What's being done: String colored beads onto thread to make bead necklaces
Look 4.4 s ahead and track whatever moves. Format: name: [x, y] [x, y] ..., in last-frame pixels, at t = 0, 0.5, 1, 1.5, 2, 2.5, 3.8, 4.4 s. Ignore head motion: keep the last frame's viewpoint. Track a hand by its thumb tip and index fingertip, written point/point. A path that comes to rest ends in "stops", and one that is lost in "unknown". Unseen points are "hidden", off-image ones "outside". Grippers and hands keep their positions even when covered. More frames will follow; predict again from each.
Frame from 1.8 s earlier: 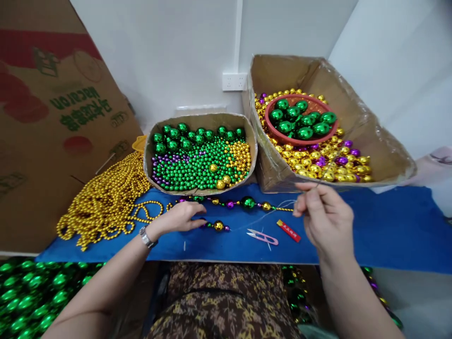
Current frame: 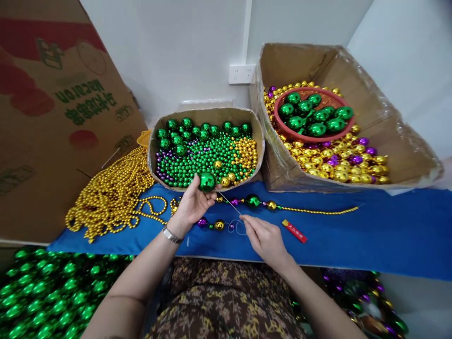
long metal beading needle: [231, 204] [227, 205] [226, 205] [232, 207] hidden hidden [260, 233] [206, 230]
large green bead: [206, 183] [203, 184] [206, 185] [216, 191] [234, 227] [234, 245] [193, 236] hidden
left hand: [201, 175]/[213, 176] [192, 173]/[211, 179] [194, 175]/[214, 182] [208, 184]/[217, 183] [243, 236]/[238, 213] [237, 252]/[235, 229] [192, 244]/[202, 229] [199, 245]/[202, 230]
right hand: [246, 224]/[238, 216] [245, 224]/[237, 218] [243, 225]/[236, 219] [240, 219]/[234, 213] [246, 239]/[243, 241] [242, 251]/[241, 260] [251, 241]/[247, 234] [216, 247]/[215, 242]

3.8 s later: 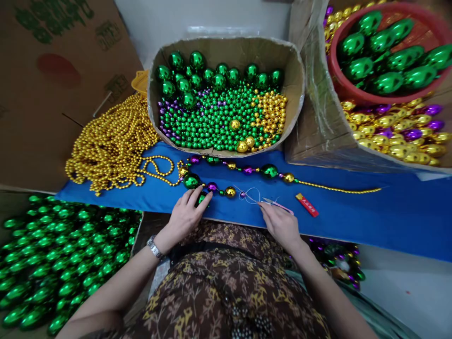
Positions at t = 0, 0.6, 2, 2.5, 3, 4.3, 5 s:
long metal beading needle: [274, 203] [215, 195] [321, 147] outside hidden [254, 141] [275, 159]
thin white thread: [251, 195] [250, 200] [278, 189] [338, 176] hidden hidden [217, 159]
gold, green and purple bead necklace strand: [248, 170] [248, 170] [249, 170] [249, 170] [250, 172] hidden [259, 174]
left hand: [201, 207]/[212, 194] [208, 209]/[212, 195] [217, 171]/[217, 174] [214, 175]/[210, 176] [219, 169]/[215, 174] [247, 172]/[250, 169] [161, 137]/[166, 144]
right hand: [263, 210]/[258, 203] [225, 211]/[223, 206] [327, 177]/[324, 172] outside unknown

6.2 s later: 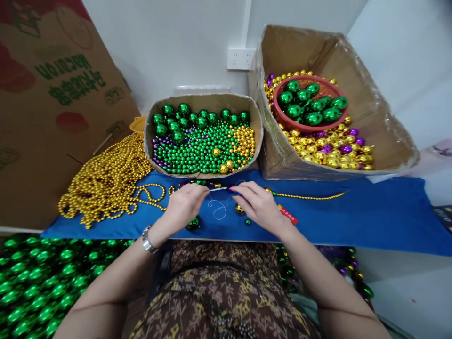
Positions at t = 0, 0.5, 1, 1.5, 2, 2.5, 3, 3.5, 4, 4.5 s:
long metal beading needle: [216, 189] [225, 190] [217, 189] [220, 193] [215, 188] [222, 189] [226, 195] stops
thin white thread: [219, 207] [222, 208] [225, 209] [228, 204] [224, 209] [223, 209] [227, 208] stops
left hand: [206, 193]/[209, 194] [225, 198]/[225, 205] [218, 193]/[220, 200] [218, 197]/[219, 205] [214, 192]/[216, 199] [220, 197]/[223, 203] [225, 205]/[228, 206] stops
right hand: [234, 197]/[230, 191] [221, 226]/[223, 227] [240, 219]/[239, 229] [252, 194]/[250, 209] [249, 196]/[246, 189] [230, 199]/[230, 203] [236, 198]/[233, 199] stops

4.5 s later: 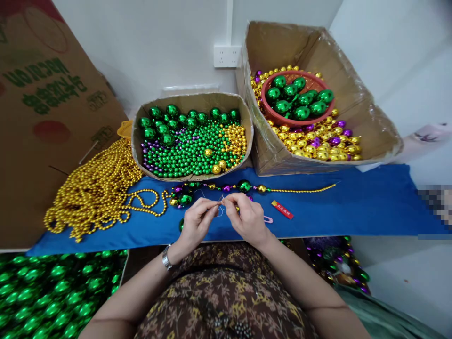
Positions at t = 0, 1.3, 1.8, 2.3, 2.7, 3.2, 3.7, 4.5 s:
long metal beading needle: [221, 197] [220, 204] [230, 218] [238, 226] [229, 205] [232, 208] [236, 208] [249, 194]
medium purple bead: [248, 200] [248, 200] [248, 200] [228, 191] [210, 184] [220, 191] [226, 193] [255, 207]
thin white thread: [221, 210] [241, 223] [224, 234] [224, 223] [225, 216] [225, 217] [227, 216] [213, 210]
left hand: [216, 209]/[221, 206] [205, 204]/[213, 203] [224, 207]/[226, 206] [252, 202]/[255, 199] [204, 177]/[213, 180] [220, 190]/[218, 181] [225, 191]/[226, 185] [251, 217]/[251, 218]
right hand: [227, 201]/[225, 203] [253, 203]/[245, 199] [242, 228]/[240, 233] [253, 229]/[247, 231] [245, 219]/[239, 218] [244, 218]/[237, 218] [246, 218]/[241, 218] [260, 218]/[257, 219]

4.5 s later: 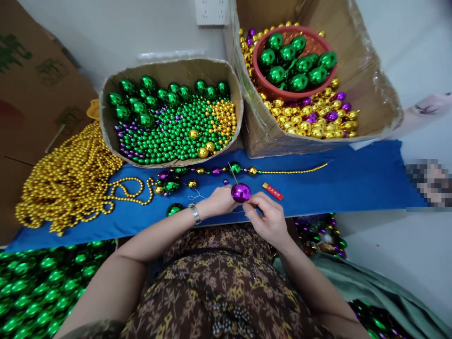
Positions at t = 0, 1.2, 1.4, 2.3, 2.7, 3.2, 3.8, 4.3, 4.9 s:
long metal beading needle: [235, 179] [215, 200] [228, 201] [211, 197] [213, 198] [208, 197] [205, 202] [204, 198] [208, 193]
medium purple bead: [241, 193] [221, 202] [218, 206] [188, 179] [197, 183] [216, 206] [212, 209] [213, 207] [214, 201]
small green bead: hidden [205, 212] [204, 216] [192, 202] [186, 196] [186, 187] [187, 184] [196, 187] [205, 189]
thin white thread: [196, 198] hidden hidden [212, 213] [212, 213] [214, 217] [217, 221] [217, 220] [213, 213]
left hand: [240, 201]/[240, 202] [212, 186]/[229, 195] [214, 199]/[227, 198] [189, 179]/[188, 172] [202, 191]/[195, 169] [188, 181]/[190, 172] [188, 177]/[189, 173] [193, 181]/[189, 173] [192, 180]/[193, 167]
right hand: [246, 203]/[243, 205] [234, 203]/[226, 201] [237, 202]/[227, 200] [229, 212]/[223, 214] [225, 211]/[220, 212] [228, 212]/[224, 215] [224, 215]/[220, 218] [224, 214]/[220, 216] [224, 208]/[220, 209]

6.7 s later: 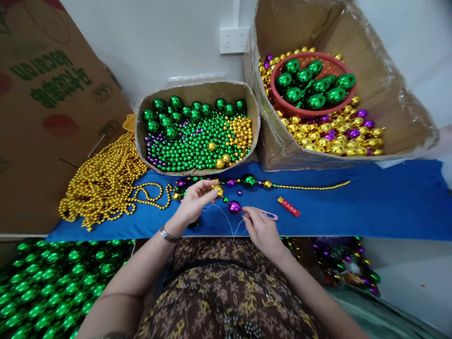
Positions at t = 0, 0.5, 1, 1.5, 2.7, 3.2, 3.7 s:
long metal beading needle: [228, 202] [232, 199] [241, 195] [226, 199] [223, 202] [228, 202] [228, 191]
medium purple bead: [234, 207] [241, 208] [248, 207] [237, 211] [234, 213] [233, 215] [235, 209]
medium gold bead: [218, 191] [225, 193] [237, 189] [222, 195] [219, 198] [228, 203] [231, 199]
small green bead: [226, 200] [233, 200] [243, 198] [230, 202] [226, 204] hidden hidden
small purple bead: [239, 193] [239, 193] [225, 188] [210, 182] [209, 187] hidden hidden
thin white thread: [228, 220] [229, 221] [230, 222] [227, 218] [225, 219] [230, 226] [216, 202]
left hand: [218, 190]/[219, 184] [220, 181]/[230, 184] [242, 194]/[243, 194] [210, 179]/[211, 179] [209, 184]/[207, 182] [226, 192]/[225, 192] [204, 223]/[210, 205]
right hand: [246, 216]/[240, 211] [248, 215]/[247, 203] [254, 214]/[255, 201] [247, 217]/[243, 206] [243, 219]/[239, 208] [243, 210]/[236, 199] [236, 199]/[231, 195]

